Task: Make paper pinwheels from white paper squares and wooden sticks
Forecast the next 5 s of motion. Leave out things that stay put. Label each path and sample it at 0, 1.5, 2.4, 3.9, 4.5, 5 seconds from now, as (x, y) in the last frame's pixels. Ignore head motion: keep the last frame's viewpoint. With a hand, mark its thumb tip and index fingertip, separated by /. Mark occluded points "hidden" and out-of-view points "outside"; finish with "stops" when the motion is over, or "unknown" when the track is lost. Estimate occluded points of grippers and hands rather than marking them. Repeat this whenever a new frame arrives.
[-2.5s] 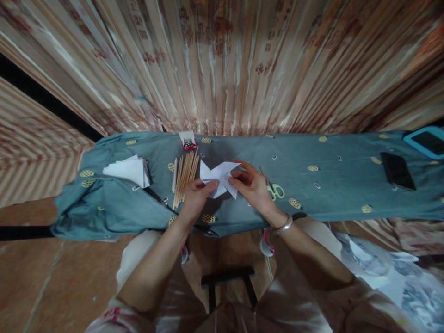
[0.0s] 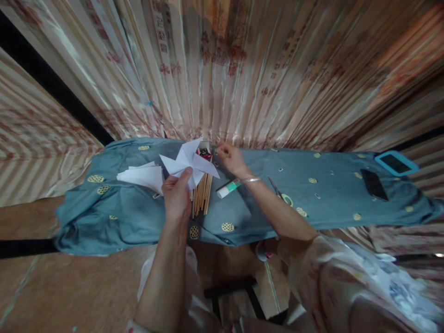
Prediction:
white paper pinwheel: (190, 164) (245, 186) (259, 194) (260, 199) stops
left hand: (193, 168)/(189, 169) (245, 188)/(242, 186) (260, 197)/(256, 195) (264, 202)/(257, 200) stops
right hand: (218, 151)/(216, 156) (255, 204)/(253, 206) (267, 206)/(264, 205) stops

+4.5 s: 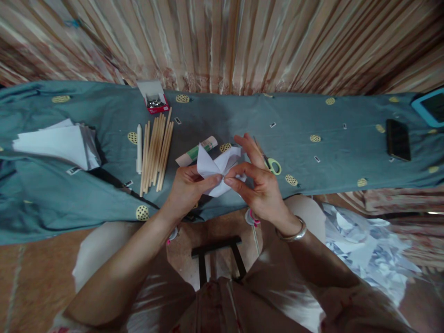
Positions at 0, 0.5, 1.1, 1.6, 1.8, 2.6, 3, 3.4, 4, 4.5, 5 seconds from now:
white paper pinwheel: (221, 172) (221, 172) (223, 174) (223, 174) (223, 173) (225, 172) (225, 171) (224, 172) (224, 171) (245, 155) (244, 157)
silver thumbtack: (224, 177) (224, 177) (225, 179) hidden hidden hidden hidden hidden hidden (246, 154) (245, 157)
left hand: (226, 177)/(221, 174) (226, 178)/(221, 174) (224, 181)/(221, 177) (227, 183)/(224, 175) (228, 182)/(224, 175) (227, 178)/(223, 173) (225, 176)/(219, 168) (224, 176)/(220, 167) (226, 177)/(223, 171) (170, 149)/(172, 147) (166, 152)/(166, 149)
right hand: (227, 180)/(227, 183) (227, 181)/(228, 183) (226, 181)/(228, 183) (226, 180)/(229, 180) (226, 179)/(227, 173) (226, 175)/(234, 150) (225, 175)/(233, 153) (224, 176)/(230, 158) (223, 176)/(227, 159) (247, 155)/(251, 152) (249, 158)/(252, 155)

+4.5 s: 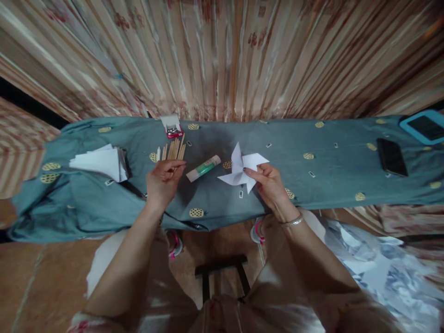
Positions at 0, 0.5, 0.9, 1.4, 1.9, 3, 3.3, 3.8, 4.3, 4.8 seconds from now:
white paper pinwheel: (243, 170) (242, 171) (247, 174) (248, 213) (233, 214) (233, 208) (233, 208) (231, 206) (230, 198) (231, 199)
wooden stick: hidden hidden (177, 166) (225, 225) (226, 228) (227, 232) (227, 231) (228, 232) (230, 235) (232, 243)
silver thumbtack: (243, 169) (242, 171) (248, 175) (251, 210) hidden hidden hidden hidden (230, 198) hidden
left hand: (184, 166)/(185, 164) (179, 168)/(179, 165) (176, 168)/(179, 164) (231, 227)/(228, 226) (229, 225)/(228, 229) (228, 224)/(229, 233) (228, 224)/(229, 233) (229, 225)/(229, 233) (233, 226)/(232, 227) (237, 231)/(235, 228)
right hand: (244, 170)/(248, 168) (244, 172)/(248, 170) (250, 177)/(254, 173) (252, 212)/(251, 207) (238, 213)/(234, 213) (242, 207)/(235, 204) (242, 207)/(235, 204) (237, 205)/(234, 204) (230, 200)/(233, 198) (231, 199)/(233, 195)

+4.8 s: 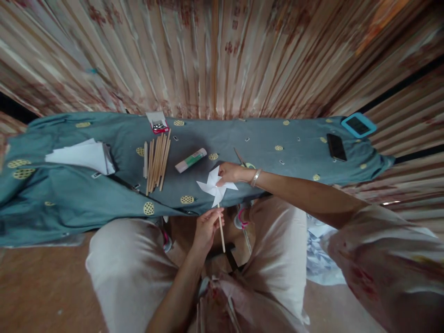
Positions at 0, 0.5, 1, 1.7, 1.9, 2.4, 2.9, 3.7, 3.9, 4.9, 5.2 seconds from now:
white paper pinwheel: (217, 186) (216, 186) (216, 186) (216, 186) (216, 186) (216, 186) (215, 183) (227, 142) (223, 142) (229, 139) (226, 136)
wooden stick: (221, 221) (222, 220) (221, 220) (219, 220) (220, 220) (220, 219) (217, 222) (218, 175) (215, 174) (218, 169) (216, 167)
left hand: (224, 210)/(223, 210) (225, 209)/(223, 210) (224, 209)/(223, 211) (223, 210)/(222, 211) (223, 210)/(222, 212) (223, 209)/(222, 212) (221, 211)/(221, 212) (227, 163)/(223, 167) (224, 164)/(221, 168) (223, 169)/(219, 171) (220, 167)/(216, 168)
right hand: (217, 187)/(219, 183) (217, 187)/(217, 185) (217, 187)/(215, 184) (215, 189)/(216, 184) (216, 188)/(217, 183) (216, 188)/(219, 183) (212, 186)/(217, 184) (251, 128)/(236, 140) (238, 134)/(229, 142) (239, 132)/(239, 141) (235, 136)/(237, 143)

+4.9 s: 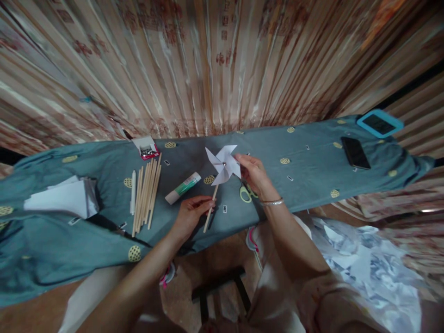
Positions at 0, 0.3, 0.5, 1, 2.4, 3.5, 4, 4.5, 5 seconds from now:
white paper pinwheel: (224, 164) (221, 161) (218, 160) (216, 159) (216, 159) (212, 156) (212, 157) (213, 157) (222, 161)
wooden stick: (214, 200) (211, 197) (210, 195) (210, 194) (209, 196) (208, 193) (208, 194) (208, 194) (213, 197)
silver thumbtack: (225, 164) (221, 161) (219, 160) (216, 158) (217, 159) (212, 156) (213, 157) (214, 157) (223, 161)
left hand: (218, 202)/(215, 200) (215, 199)/(212, 197) (214, 198)/(211, 196) (214, 197)/(211, 195) (213, 198)/(210, 196) (211, 196)/(209, 194) (212, 196)/(209, 194) (212, 196)/(209, 194) (216, 201)/(214, 199)
right hand: (235, 156)/(236, 164) (230, 161)/(234, 166) (227, 162)/(232, 167) (223, 165)/(227, 169) (236, 158)/(237, 161) (225, 169)/(227, 173) (221, 173)/(223, 179) (242, 163)/(237, 175) (240, 158)/(238, 163)

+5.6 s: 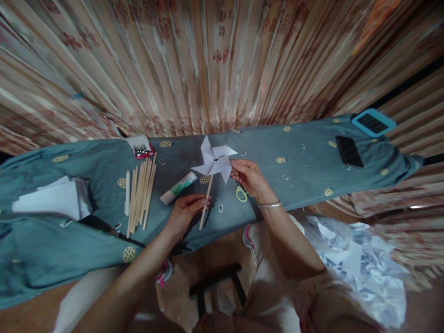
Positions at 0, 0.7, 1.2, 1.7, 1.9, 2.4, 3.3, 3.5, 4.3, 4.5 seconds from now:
right hand: (230, 163)/(232, 168) (225, 167)/(225, 171) (220, 173)/(218, 178) (239, 154)/(237, 158) (236, 156)/(237, 161) (233, 160)/(234, 164) (228, 165)/(228, 169) (227, 166)/(227, 170) (222, 169)/(223, 175) (221, 170)/(222, 174)

